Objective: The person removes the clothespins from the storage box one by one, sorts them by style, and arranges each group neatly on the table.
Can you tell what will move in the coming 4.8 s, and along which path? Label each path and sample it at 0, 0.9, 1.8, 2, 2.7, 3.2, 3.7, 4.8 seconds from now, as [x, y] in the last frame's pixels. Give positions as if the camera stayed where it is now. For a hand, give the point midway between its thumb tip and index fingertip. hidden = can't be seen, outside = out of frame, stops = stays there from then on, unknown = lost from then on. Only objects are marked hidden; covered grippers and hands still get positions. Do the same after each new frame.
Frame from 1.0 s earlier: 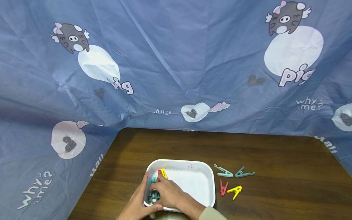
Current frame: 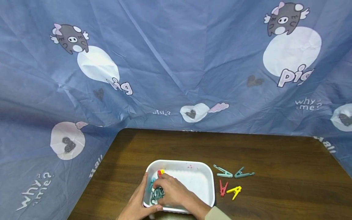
dark green ring-shaped clothespin: [158, 193] [171, 184] [190, 179] [195, 179] [209, 182] [218, 188] [223, 193] [226, 202]
right hand: [156, 191] [167, 182] [185, 177] [190, 176] [203, 179] [212, 185] [216, 189] [219, 199]

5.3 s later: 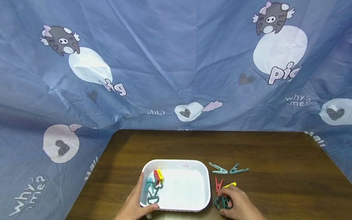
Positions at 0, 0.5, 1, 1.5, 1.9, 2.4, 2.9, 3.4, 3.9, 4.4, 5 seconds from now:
right hand: [215, 200] [214, 204] [214, 204] [215, 201] [213, 190] [206, 182] [192, 177] [185, 176] [174, 179] [166, 182] [158, 185]

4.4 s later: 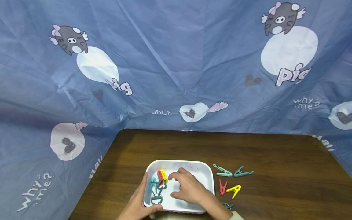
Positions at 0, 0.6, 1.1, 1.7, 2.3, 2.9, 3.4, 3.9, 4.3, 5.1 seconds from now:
right hand: [169, 183] [162, 186] [159, 190] [155, 192] [155, 192] [154, 193] [152, 198] [153, 200] stops

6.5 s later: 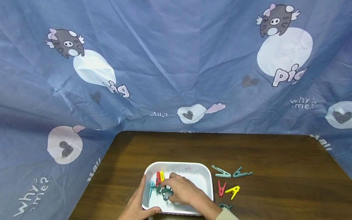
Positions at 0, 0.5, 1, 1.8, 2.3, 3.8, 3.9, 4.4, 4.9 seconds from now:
dark green ring-shaped clothespin: [167, 193] [174, 189] [179, 186] [193, 182] [203, 182] [235, 188] [237, 189] [244, 197] [244, 204]
right hand: [164, 190] [171, 185] [176, 183] [189, 179] [198, 178] [228, 185] [229, 185] [235, 193] [236, 201]

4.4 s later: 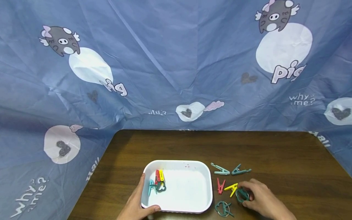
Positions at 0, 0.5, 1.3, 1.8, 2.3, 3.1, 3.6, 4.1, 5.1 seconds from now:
dark green ring-shaped clothespin: [243, 195] [243, 201] [241, 207] stops
right hand: [234, 191] [235, 198] [234, 204] [234, 203] [234, 196] [214, 180] [197, 176] [182, 177] [172, 175]

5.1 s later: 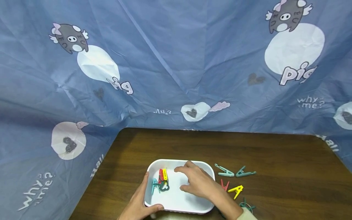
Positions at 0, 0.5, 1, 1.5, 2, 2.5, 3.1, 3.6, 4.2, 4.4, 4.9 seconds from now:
right hand: [176, 175] [173, 176] [168, 177] [164, 180] [162, 183] stops

